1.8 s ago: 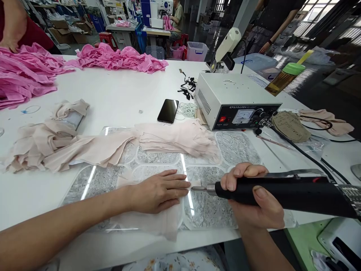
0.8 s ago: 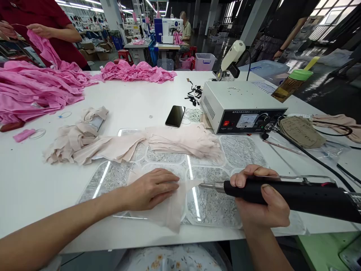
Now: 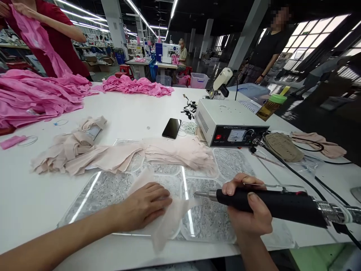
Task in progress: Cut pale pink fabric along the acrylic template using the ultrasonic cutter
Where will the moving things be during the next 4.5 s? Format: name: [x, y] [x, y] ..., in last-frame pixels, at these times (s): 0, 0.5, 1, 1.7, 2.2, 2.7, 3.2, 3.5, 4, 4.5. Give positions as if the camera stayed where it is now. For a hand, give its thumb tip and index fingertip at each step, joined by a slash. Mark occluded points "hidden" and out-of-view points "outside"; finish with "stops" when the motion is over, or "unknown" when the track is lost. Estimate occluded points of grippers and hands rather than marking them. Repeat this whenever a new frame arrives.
black handheld ultrasonic cutter: [273, 204] [279, 217] [291, 234] [312, 252] [290, 230] [280, 223] stops
sheer pale pink fabric piece: [162, 209] [171, 202] [179, 196] [181, 200] [180, 198] [180, 198] [181, 198] [181, 198] stops
left hand: [165, 208]/[174, 203] [168, 189]/[181, 189] [175, 197]/[184, 197] [180, 214]/[188, 211] [177, 219]/[188, 212] [178, 220]/[188, 214] [182, 222]/[190, 217] [183, 223]/[189, 218] [184, 226]/[192, 220] [183, 236]/[191, 223]
right hand: [250, 194]/[246, 183] [267, 206]/[255, 194] [278, 226]/[267, 209] [292, 244]/[278, 226] [259, 213]/[255, 202] [255, 209]/[250, 199] stops

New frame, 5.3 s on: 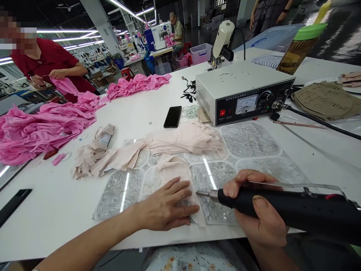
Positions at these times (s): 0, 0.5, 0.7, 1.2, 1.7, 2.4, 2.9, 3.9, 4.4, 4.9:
black handheld ultrasonic cutter: [283, 205] [282, 205] [281, 205] [277, 204] [273, 205] [272, 209] [271, 208] [265, 200] [261, 195] [263, 192]
left hand: [189, 224]/[197, 209] [191, 229]/[200, 208] [192, 231]/[200, 211] [191, 239]/[202, 213] [191, 243]/[201, 214] [190, 242]/[201, 214] [191, 243]/[201, 215] [190, 242]/[201, 215] [190, 243]/[200, 216] [189, 239]/[202, 214]
right hand: [256, 193]/[252, 181] [253, 194]/[252, 181] [252, 192]/[251, 180] [251, 192]/[249, 179] [255, 198]/[248, 182] [264, 206]/[253, 191] [263, 205]/[251, 190] [250, 196]/[245, 188] [244, 191]/[240, 182] [239, 186]/[235, 180]

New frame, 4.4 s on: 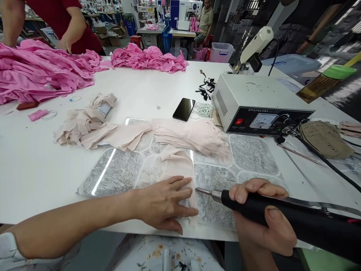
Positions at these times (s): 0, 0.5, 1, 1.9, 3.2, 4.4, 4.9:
black handheld ultrasonic cutter: [288, 215] [293, 213] [285, 207] [310, 242] [335, 261] [319, 244] [316, 243]
sheer pale pink fabric piece: [180, 182] [179, 180] [178, 180] [178, 184] [158, 204] [167, 203] [168, 203]
left hand: [183, 237]/[197, 213] [183, 233]/[199, 212] [182, 234]/[197, 212] [179, 178]/[195, 186] [180, 193]/[187, 190] [194, 183]/[193, 189] [195, 184]/[193, 188]
right hand: [268, 206]/[263, 195] [264, 200]/[260, 193] [257, 192]/[255, 184] [300, 233]/[286, 214] [316, 247]/[309, 228] [299, 233]/[291, 213] [294, 230]/[285, 209]

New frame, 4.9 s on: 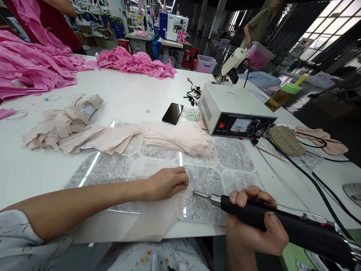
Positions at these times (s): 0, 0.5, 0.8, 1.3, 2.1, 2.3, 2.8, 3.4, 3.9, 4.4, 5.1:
black handheld ultrasonic cutter: [281, 223] [280, 224] [277, 220] [273, 218] [271, 216] [273, 215] [271, 213] [271, 212] [269, 209] [273, 211] [269, 209]
left hand: [184, 185]/[183, 189] [183, 193]/[191, 192] [183, 194]/[189, 195] [183, 193]/[188, 193] [181, 194]/[188, 194] [181, 194]/[188, 194] [181, 193]/[188, 195] [180, 194]/[188, 194] [180, 194]/[188, 194] [181, 191]/[186, 191] [177, 190]/[183, 190]
right hand: [266, 215]/[259, 198] [266, 214]/[258, 198] [268, 216]/[260, 199] [268, 216]/[260, 199] [268, 213]/[261, 198] [274, 214]/[266, 197] [267, 212]/[259, 197] [266, 211]/[260, 197] [261, 207]/[257, 197] stops

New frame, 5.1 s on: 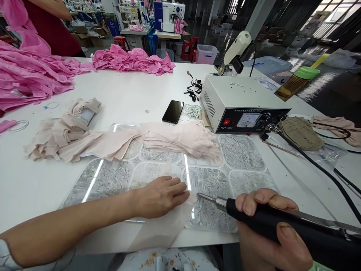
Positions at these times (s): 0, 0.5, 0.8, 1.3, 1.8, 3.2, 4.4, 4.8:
black handheld ultrasonic cutter: [289, 226] [286, 226] [287, 228] [287, 228] [289, 228] [279, 213] [295, 234] [285, 228]
left hand: [181, 197]/[187, 196] [180, 199]/[188, 198] [178, 200]/[188, 200] [179, 200]/[191, 200] [178, 201]/[191, 199] [180, 201]/[191, 199] [180, 215]/[185, 202] [180, 216]/[185, 202]
right hand: [282, 225]/[274, 209] [283, 227]/[275, 210] [280, 225]/[273, 210] [281, 227]/[274, 211] [282, 227]/[274, 211] [265, 209]/[259, 198] [281, 230]/[270, 214] [276, 225]/[266, 209]

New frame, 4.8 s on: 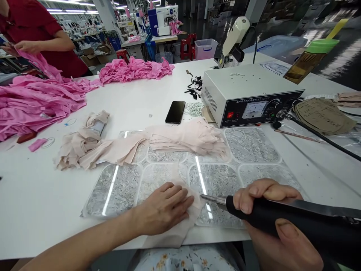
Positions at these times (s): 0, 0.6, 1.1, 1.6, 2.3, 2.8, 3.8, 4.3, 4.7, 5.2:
black handheld ultrasonic cutter: [292, 220] [271, 205] [269, 205] [267, 204] [287, 213] [305, 224] [273, 210] [252, 198] stops
right hand: [282, 217]/[271, 202] [256, 204]/[250, 192] [254, 202]/[250, 196] [251, 200]/[249, 192] [277, 212]/[267, 197] [295, 221]/[281, 204] [271, 211]/[261, 198] [240, 196]/[237, 185] [235, 193]/[234, 187] [233, 191]/[231, 181]

